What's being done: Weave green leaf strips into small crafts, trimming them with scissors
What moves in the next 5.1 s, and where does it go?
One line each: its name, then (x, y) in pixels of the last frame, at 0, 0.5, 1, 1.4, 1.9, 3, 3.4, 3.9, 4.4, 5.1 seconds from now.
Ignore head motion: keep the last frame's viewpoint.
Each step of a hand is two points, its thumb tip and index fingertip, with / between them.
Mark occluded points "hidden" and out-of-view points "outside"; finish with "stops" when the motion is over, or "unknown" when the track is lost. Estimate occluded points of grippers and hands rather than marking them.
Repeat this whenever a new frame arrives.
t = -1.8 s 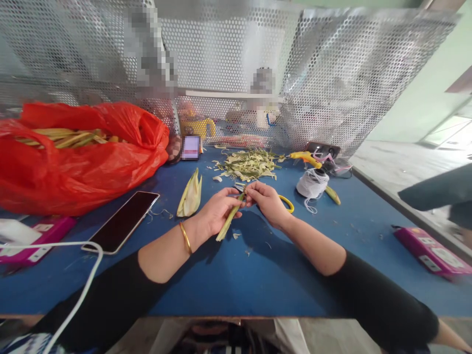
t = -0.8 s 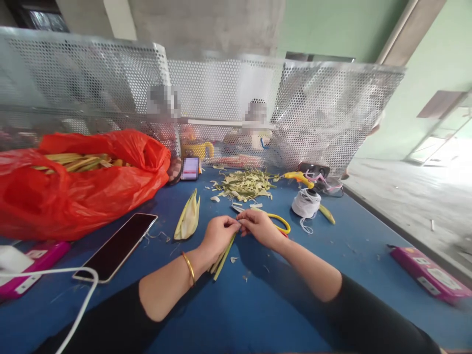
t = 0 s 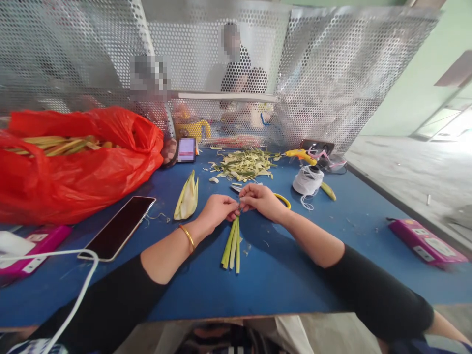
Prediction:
right hand: (239, 201)/(241, 198) (237, 199)/(239, 198) (238, 198)/(238, 196) (243, 205)/(241, 205) (241, 209)/(241, 209) (243, 201)/(243, 207) (243, 201)/(245, 205) (233, 210)/(243, 213) (241, 208)/(242, 210) (238, 207)/(241, 209)

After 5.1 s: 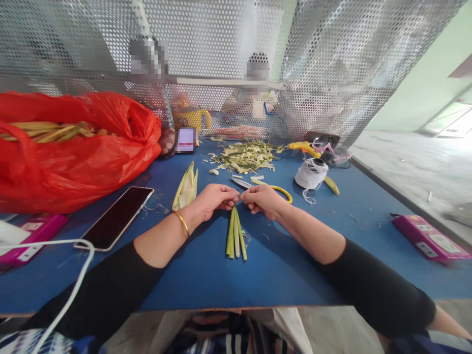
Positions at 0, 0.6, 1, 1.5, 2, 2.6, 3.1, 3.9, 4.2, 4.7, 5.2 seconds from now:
bundle of green leaf strips: (235, 229) (237, 228) (237, 229) (237, 228) (236, 228) (224, 223) (230, 224) (228, 222) (226, 224) (230, 221) (232, 223)
left hand: (245, 195)/(237, 197) (244, 195)/(237, 198) (243, 196)/(238, 197) (241, 198)/(238, 195) (235, 201)/(238, 199) (232, 195)/(236, 198) (234, 194)/(235, 198) (230, 197)/(228, 199) (232, 193)/(229, 195) (237, 187)/(233, 191) (240, 191)/(231, 193)
right hand: (238, 200)/(241, 202) (238, 200)/(239, 200) (239, 200)/(240, 200) (245, 199)/(242, 200) (247, 199)/(235, 191) (244, 198)/(234, 197) (241, 198)/(239, 198) (244, 204)/(245, 205) (232, 202)/(237, 203) (235, 198)/(241, 198) (240, 201)/(243, 202)

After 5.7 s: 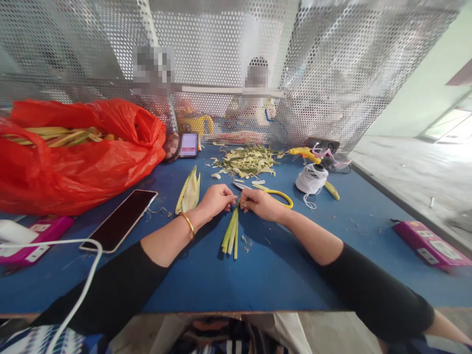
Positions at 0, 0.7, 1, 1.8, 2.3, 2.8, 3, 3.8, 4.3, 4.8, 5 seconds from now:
bundle of green leaf strips: (233, 228) (230, 227) (232, 229) (227, 213) (220, 211) (224, 208) (227, 207) (228, 209) (232, 221) (234, 226) (234, 226)
left hand: (240, 198)/(234, 199) (243, 192)/(235, 194) (244, 192)/(235, 194) (240, 192)/(239, 191) (241, 187)/(235, 192) (239, 191)/(242, 190) (237, 190)/(242, 190) (236, 189)/(240, 187) (242, 199)/(240, 197) (242, 201)/(244, 199) (245, 200)/(248, 199)
right hand: (244, 206)/(245, 208) (237, 201)/(241, 202) (234, 202)/(239, 202) (247, 185)/(251, 186) (240, 199)/(243, 198) (241, 194)/(242, 192) (245, 188)/(249, 193) (249, 183)/(253, 188) (245, 187)/(248, 190) (244, 195)/(247, 198) (243, 195)/(247, 199)

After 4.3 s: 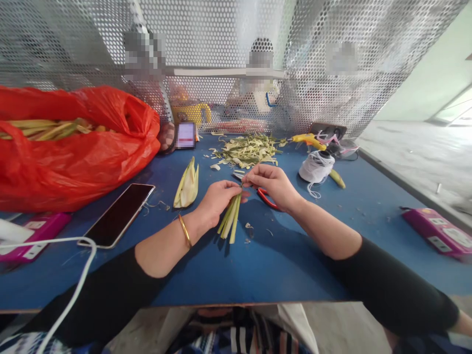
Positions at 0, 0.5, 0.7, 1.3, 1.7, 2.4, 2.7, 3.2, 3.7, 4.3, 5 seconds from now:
bundle of green leaf strips: (232, 213) (235, 218) (235, 218) (233, 217) (234, 213) (235, 218) (236, 221) stops
left hand: (242, 191)/(241, 189) (242, 193)/(245, 190) (246, 192)/(249, 191) (242, 184)/(243, 189) (234, 184)/(235, 187) (235, 185)/(236, 192) (240, 186)/(238, 192) (246, 189)/(242, 193) (247, 197)/(246, 197) (244, 191)/(240, 192) (247, 192)/(240, 192)
right hand: (246, 177)/(248, 181) (245, 186)/(247, 190) (244, 186)/(247, 190) (241, 187)/(251, 189) (240, 187)/(248, 191) (244, 196)/(251, 198) (241, 193)/(247, 195) (237, 188)/(244, 195) (240, 186)/(239, 189) (242, 193)/(242, 196) (247, 192)/(247, 196)

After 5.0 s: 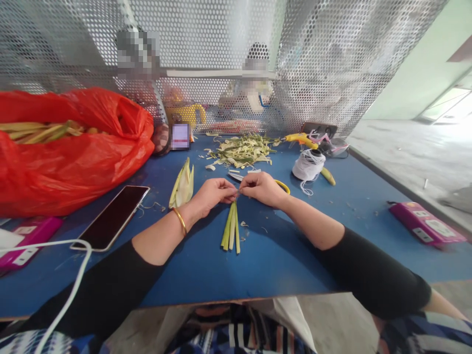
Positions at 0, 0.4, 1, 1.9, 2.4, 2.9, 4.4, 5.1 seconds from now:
bundle of green leaf strips: (232, 222) (232, 220) (228, 217) (221, 212) (220, 213) (221, 212) (226, 208) (227, 216)
left hand: (241, 191)/(235, 191) (243, 193)/(233, 190) (231, 190)/(233, 191) (235, 186)/(234, 188) (235, 187)/(234, 188) (237, 186)/(233, 188) (228, 177)/(225, 179) (235, 183)/(229, 185)
right hand: (242, 191)/(242, 195) (242, 195)/(241, 200) (242, 194)/(233, 188) (238, 189)/(236, 191) (239, 189)/(234, 189) (241, 187)/(240, 189) (234, 185)/(236, 187) (232, 186)/(237, 188)

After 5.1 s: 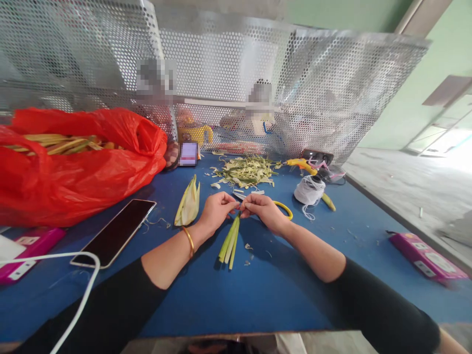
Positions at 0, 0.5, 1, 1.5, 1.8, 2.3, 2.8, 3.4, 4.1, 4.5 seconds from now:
bundle of green leaf strips: (232, 237) (227, 230) (230, 224) (227, 216) (225, 211) (219, 193) (220, 188) (212, 183) (216, 187) (220, 189)
red and yellow scissors: (263, 205) (263, 205) (263, 205) (263, 205) (263, 205) (263, 206) (262, 206) (253, 218) stops
left hand: (241, 204)/(235, 205) (238, 200)/(237, 202) (246, 195)/(244, 204) (245, 197)/(240, 204) (245, 195)/(238, 201) (238, 195)/(232, 198) (239, 194)/(230, 197) (221, 188)/(220, 195) (221, 194)/(219, 201) (225, 195)/(222, 202)
right hand: (239, 206)/(243, 209) (237, 210)/(239, 213) (243, 201)/(244, 202) (248, 198)/(249, 200) (247, 200)/(247, 203) (264, 208)/(263, 206) (271, 217)/(264, 203) (270, 211)/(246, 224) (263, 205)/(245, 225) (260, 200)/(240, 222)

